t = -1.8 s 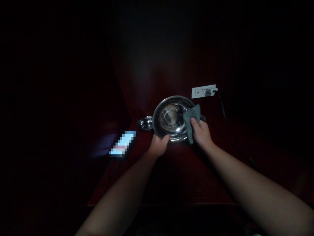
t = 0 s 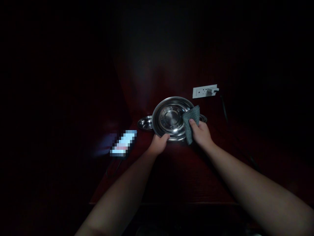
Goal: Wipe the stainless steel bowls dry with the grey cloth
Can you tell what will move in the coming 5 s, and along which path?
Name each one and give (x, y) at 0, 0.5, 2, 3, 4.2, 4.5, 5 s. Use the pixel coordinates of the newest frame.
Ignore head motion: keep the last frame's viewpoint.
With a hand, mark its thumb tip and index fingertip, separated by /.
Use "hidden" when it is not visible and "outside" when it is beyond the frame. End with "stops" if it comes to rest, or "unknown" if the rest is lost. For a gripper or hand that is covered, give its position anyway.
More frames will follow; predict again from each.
large stainless steel bowl: (173, 119) (174, 117) (176, 117) (175, 119) (179, 120) (179, 121) (181, 118)
grey cloth: (191, 121) (191, 121) (190, 121) (190, 120) (197, 120) (197, 119) (199, 118)
left hand: (169, 134)/(171, 129) (175, 136)/(176, 136) (173, 135)/(176, 134) (173, 135)/(173, 131) (174, 137)/(174, 132) (174, 137)/(173, 132) (175, 135)/(172, 125)
right hand: (190, 119)/(189, 127) (189, 120)/(186, 126) (188, 121)/(186, 126) (185, 124)/(187, 120) (188, 120)/(191, 118) (189, 120)/(191, 117) (191, 119)/(193, 117)

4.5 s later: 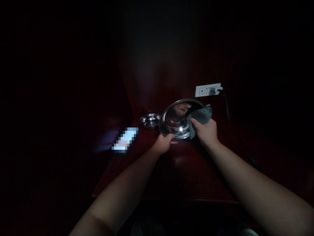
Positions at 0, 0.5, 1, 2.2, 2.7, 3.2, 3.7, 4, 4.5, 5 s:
grey cloth: (199, 118) (201, 117) (197, 120) (195, 122) (195, 122) (193, 122) (191, 121) (192, 120) stops
left hand: (175, 135)/(175, 130) (177, 133)/(174, 123) (172, 131)/(174, 124) (177, 133)/(174, 122) (179, 133)/(178, 122) (180, 134)/(172, 119) (175, 130)/(170, 120) (174, 131)/(170, 121) (173, 134)/(174, 123) (176, 133)/(169, 119)
right hand: (191, 119)/(194, 116) (193, 118)/(195, 116) (189, 120)/(191, 118) (188, 121)/(189, 120) (187, 122)/(188, 120) (187, 121)/(187, 120) (187, 122)/(187, 121) (191, 120)/(189, 119) stops

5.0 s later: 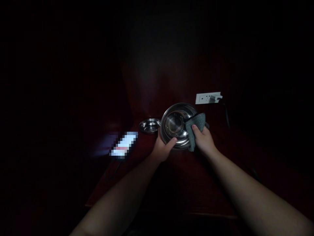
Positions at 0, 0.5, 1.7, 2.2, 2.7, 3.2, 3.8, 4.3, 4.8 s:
grey cloth: (195, 127) (190, 130) (192, 129) (190, 129) (190, 130) stops
left hand: (176, 140)/(169, 125) (176, 137)/(170, 126) (172, 136)/(168, 127) (173, 137)/(169, 127) (172, 137)/(168, 128) (172, 136)/(158, 120) (169, 135)/(158, 120) (169, 136)/(159, 120) (173, 137)/(161, 122)
right hand: (193, 125)/(191, 126) (189, 127)/(186, 129) (188, 127)/(189, 126) (188, 128)/(186, 128) (187, 129)/(186, 128) (184, 131)/(183, 131) (186, 130)/(184, 130) (187, 130)/(186, 128) (188, 129)/(187, 127)

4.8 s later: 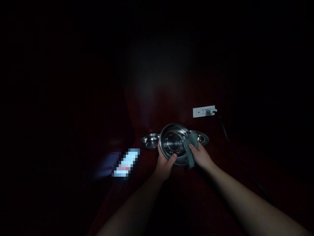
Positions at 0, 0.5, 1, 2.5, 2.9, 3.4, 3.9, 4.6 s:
left hand: (175, 154)/(163, 139) (171, 154)/(163, 139) (169, 150)/(162, 140) (169, 150)/(166, 144) (169, 150)/(164, 141) (168, 149)/(165, 141) stops

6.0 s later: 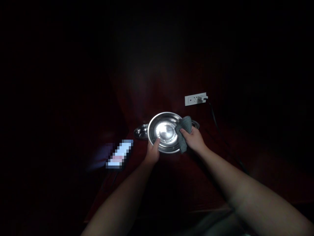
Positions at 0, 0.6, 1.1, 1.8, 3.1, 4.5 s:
left hand: (158, 137)/(155, 131) (156, 137)/(153, 131) (157, 137)/(153, 129) (157, 136)/(152, 129) (163, 142)/(157, 130) (171, 146)/(169, 134)

